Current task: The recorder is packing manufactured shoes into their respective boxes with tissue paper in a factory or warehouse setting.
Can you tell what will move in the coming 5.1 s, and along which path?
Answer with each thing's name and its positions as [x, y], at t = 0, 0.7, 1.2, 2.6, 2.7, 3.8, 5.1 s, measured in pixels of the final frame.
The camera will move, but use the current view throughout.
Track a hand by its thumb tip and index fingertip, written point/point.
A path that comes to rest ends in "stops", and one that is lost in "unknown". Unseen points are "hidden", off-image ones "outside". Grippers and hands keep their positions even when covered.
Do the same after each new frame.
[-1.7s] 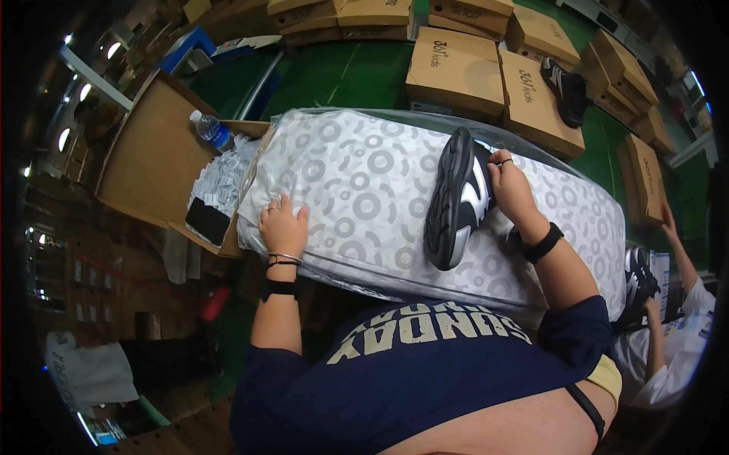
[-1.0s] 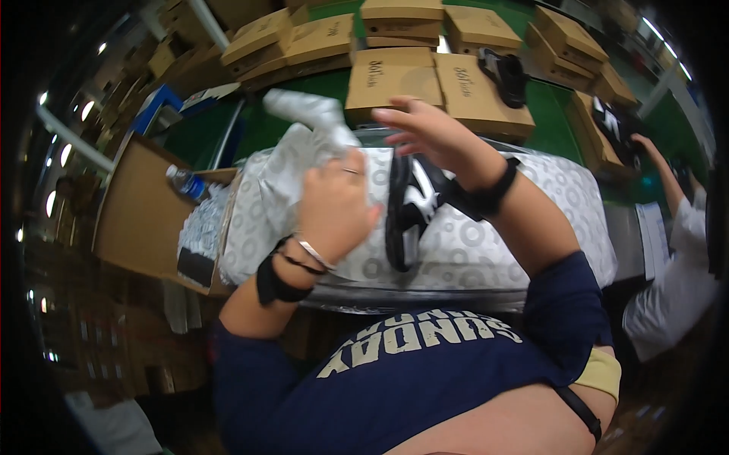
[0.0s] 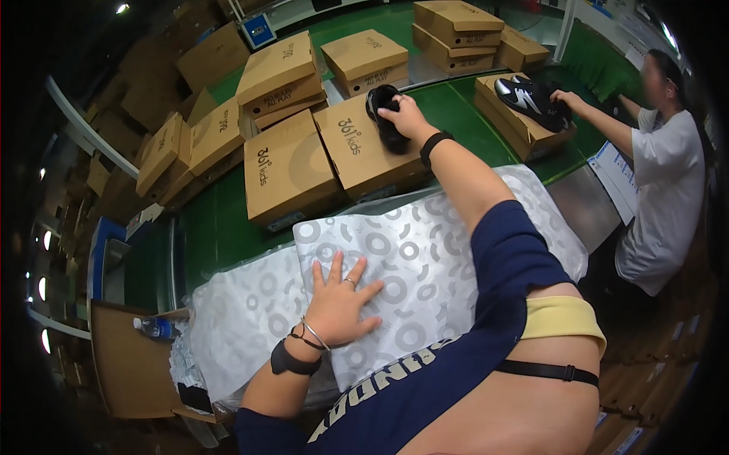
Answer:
black and white sneaker: [388, 117] [410, 287] [410, 287] hidden hidden hidden hidden
patterned tissue paper sheet: [393, 279] [463, 257] [464, 243] [366, 313] [366, 311] [357, 299] [358, 282]
patterned tissue paper sheet: hidden hidden hidden hidden hidden [513, 246] [394, 285]
left hand: [374, 322]/[377, 287] [364, 297]/[361, 258] [363, 294]/[357, 258] [292, 296]/[298, 302] [294, 294]/[301, 301] [276, 280]/[286, 281] [297, 195]/[322, 210]
right hand: [376, 116]/[389, 100] [530, 246]/[538, 236] [537, 246]/[543, 241] [384, 350]/[386, 332] [380, 349]/[383, 333] [578, 205]/[576, 191] [424, 141]/[416, 157]

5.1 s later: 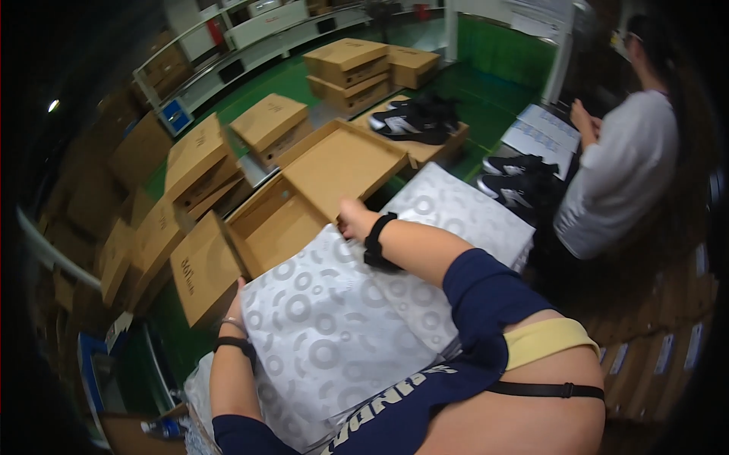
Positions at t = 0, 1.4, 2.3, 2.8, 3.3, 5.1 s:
patterned tissue paper sheet: [325, 336] [269, 227] [271, 232] [271, 232] [271, 232] hidden
brown 361° kids shoebox: [285, 222] [230, 254] stops
black and white sneaker: [408, 125] [408, 125] [408, 125] [408, 125] [408, 125] [251, 230]
left hand: [242, 274]/[269, 281] [229, 254]/[240, 250] [216, 454]/outside outside [154, 372]/[153, 365] [311, 301]/[267, 278]
right hand: [338, 190]/[338, 206] [281, 232]/[281, 226] [344, 291]/[329, 263] [340, 294]/[329, 266] [335, 294]/[328, 265] [286, 220]/[278, 196]

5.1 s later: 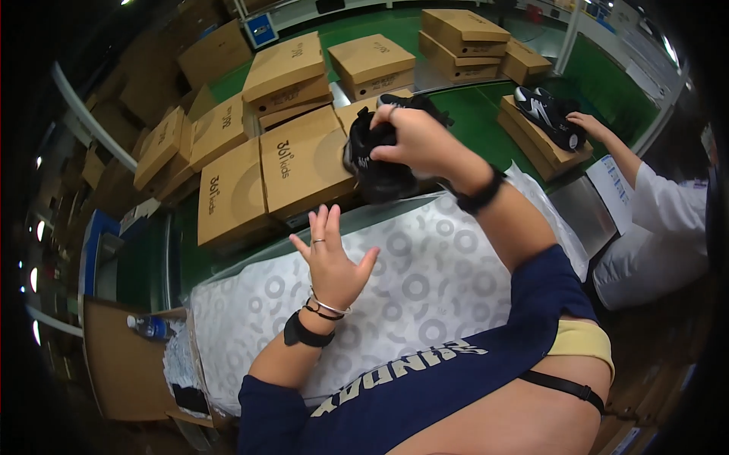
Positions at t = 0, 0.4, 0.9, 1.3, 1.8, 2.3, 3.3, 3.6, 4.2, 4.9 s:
patterned tissue paper sheet: [410, 279] [410, 279] [410, 279] [312, 337] [412, 246] [414, 278] [452, 252] [447, 253] [496, 232] [383, 294]
brown 361° kids shoebox: [359, 114] [359, 114] [359, 114] [359, 114] [359, 114] [359, 114] [359, 114] [359, 114] [359, 114] [362, 155]
black and white sneaker: [376, 157] [343, 336] [343, 323] [349, 323] hidden hidden hidden hidden hidden hidden
left hand: [369, 252]/[334, 213] [325, 321]/[342, 286] [253, 371]/[228, 367] [250, 368]/[228, 363] [412, 336]/[401, 291] [395, 314]/[392, 282] [375, 300]/[374, 266] [375, 298]/[373, 266] [379, 297]/[375, 264] [310, 239]/[296, 210]
right hand: [379, 158]/[378, 131] [335, 282]/[339, 203] [343, 249]/[353, 235] [360, 244]/[370, 224] [458, 214]/[445, 189] [419, 134]/[452, 102] [496, 279]/[506, 242] [483, 263]/[489, 223] [557, 172]/[555, 172] [399, 184]/[402, 160]

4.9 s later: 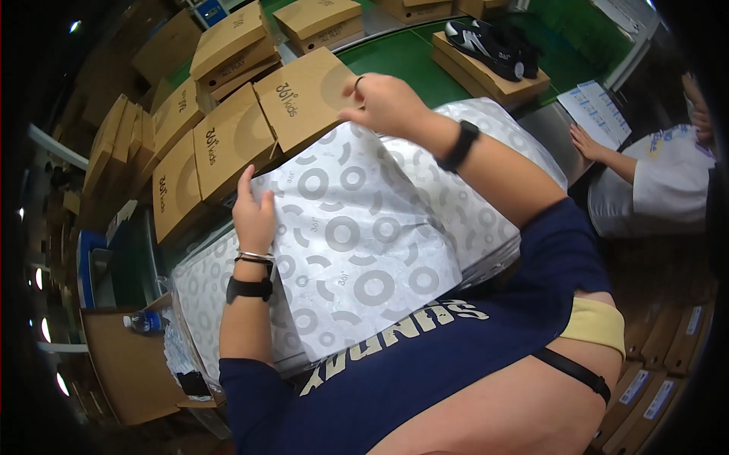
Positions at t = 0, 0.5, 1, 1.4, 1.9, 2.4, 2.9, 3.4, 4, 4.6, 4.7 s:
patterned tissue paper sheet: [353, 239] [360, 228] [356, 230] [335, 209] [325, 112] [306, 127] stops
brown 361° kids shoebox: [305, 100] [303, 109] [325, 106] [308, 98] [327, 118] [320, 118] [320, 118] [320, 118] [320, 118] [312, 130] [313, 129]
small white desiccant packet: hidden hidden hidden hidden hidden hidden hidden hidden [164, 360] [321, 95] [321, 95]
left hand: [268, 192]/[250, 166] [280, 192]/[271, 176] [278, 199]/[269, 178] [305, 248]/[279, 208] [285, 152]/[266, 129] [194, 366]/[192, 371] [200, 361]/[205, 363] [205, 345]/[208, 352] [156, 353]/[157, 353] [265, 135]/[247, 148] [247, 135]/[240, 149]
right hand: [343, 119]/[345, 97] [343, 104]/[351, 77] [424, 104]/[431, 96] [399, 229]/[387, 181] [346, 154]/[344, 124] [409, 215]/[387, 174] [411, 214]/[388, 172] [416, 211]/[394, 169] [414, 205]/[393, 165] [379, 137]/[394, 111] [370, 143]/[386, 112]

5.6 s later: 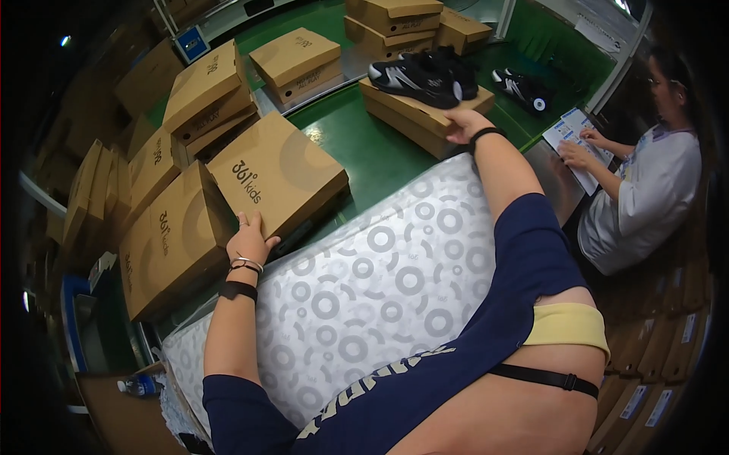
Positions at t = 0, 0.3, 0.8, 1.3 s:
brown 361° kids shoebox: [277, 176] [255, 171] [240, 185] [240, 185]
brown 361° kids shoebox: [424, 111] [373, 137] [345, 123] [345, 123]
black and white sneaker: [415, 83] [341, 107] [321, 154] [323, 306]
black and white sneaker: [447, 71] [378, 97] [357, 101] [357, 101]
left hand: [275, 241]/[255, 212] [254, 219]/[237, 206] [312, 284]/[286, 238] [309, 364]/[268, 347]
right hand: [441, 111]/[445, 117] [342, 156]/[351, 146] [326, 141]/[325, 121] [318, 219]/[290, 196]

